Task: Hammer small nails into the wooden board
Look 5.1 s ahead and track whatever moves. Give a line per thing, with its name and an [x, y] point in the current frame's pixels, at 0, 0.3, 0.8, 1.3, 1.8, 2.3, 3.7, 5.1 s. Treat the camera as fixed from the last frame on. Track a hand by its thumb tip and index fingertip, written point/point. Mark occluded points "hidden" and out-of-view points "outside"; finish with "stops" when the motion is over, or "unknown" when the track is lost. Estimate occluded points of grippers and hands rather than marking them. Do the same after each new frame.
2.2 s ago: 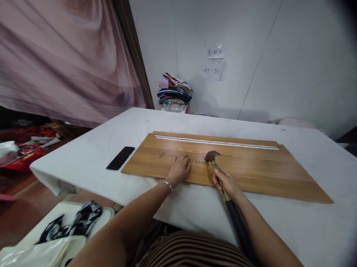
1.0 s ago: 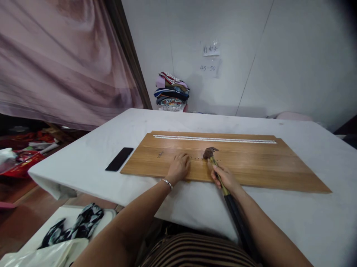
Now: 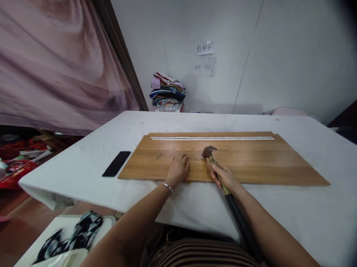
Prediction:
left hand: [188, 161]/[190, 159] [188, 162]/[190, 159] [188, 161]/[190, 159] [188, 161]/[189, 160] [188, 161]/[190, 160] [188, 161]/[190, 160] [186, 159]/[188, 158] [164, 158]/[165, 160]
right hand: [211, 164]/[211, 170] [211, 164]/[212, 170] [212, 164]/[213, 171] [211, 164]/[213, 172] [212, 164]/[213, 170] [212, 164]/[214, 172] [212, 165]/[215, 178] [214, 165]/[217, 176]

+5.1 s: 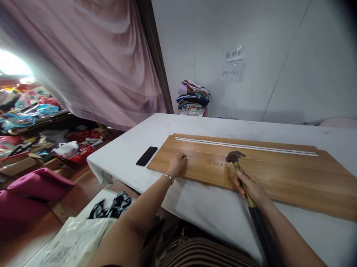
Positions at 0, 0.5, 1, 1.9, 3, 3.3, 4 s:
small metal nail: [188, 158] [188, 158] [187, 157] [187, 158] [197, 161] [198, 161] hidden
left hand: [185, 157]/[186, 158] [184, 159]/[186, 160] [184, 157]/[184, 158] [185, 158]/[185, 160] [195, 162]/[198, 161] [195, 159]/[198, 159] [196, 160]/[197, 163]
right hand: [236, 170]/[238, 183] [236, 171]/[237, 181] [237, 170]/[237, 180] [239, 168]/[240, 176] [239, 168]/[239, 175] [238, 169]/[239, 176] [238, 169]/[239, 178]

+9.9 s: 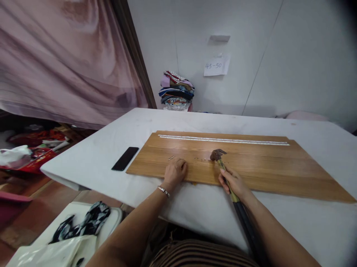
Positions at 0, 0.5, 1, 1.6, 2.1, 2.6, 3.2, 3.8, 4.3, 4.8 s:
left hand: [185, 163]/[186, 167] [182, 161]/[182, 162] [180, 159]/[182, 159] [168, 155]/[171, 155] [171, 156]/[173, 158] [176, 156]/[177, 157] [169, 158]/[170, 158] [170, 155]/[172, 156] [170, 155]/[171, 157] [176, 159]/[177, 161]

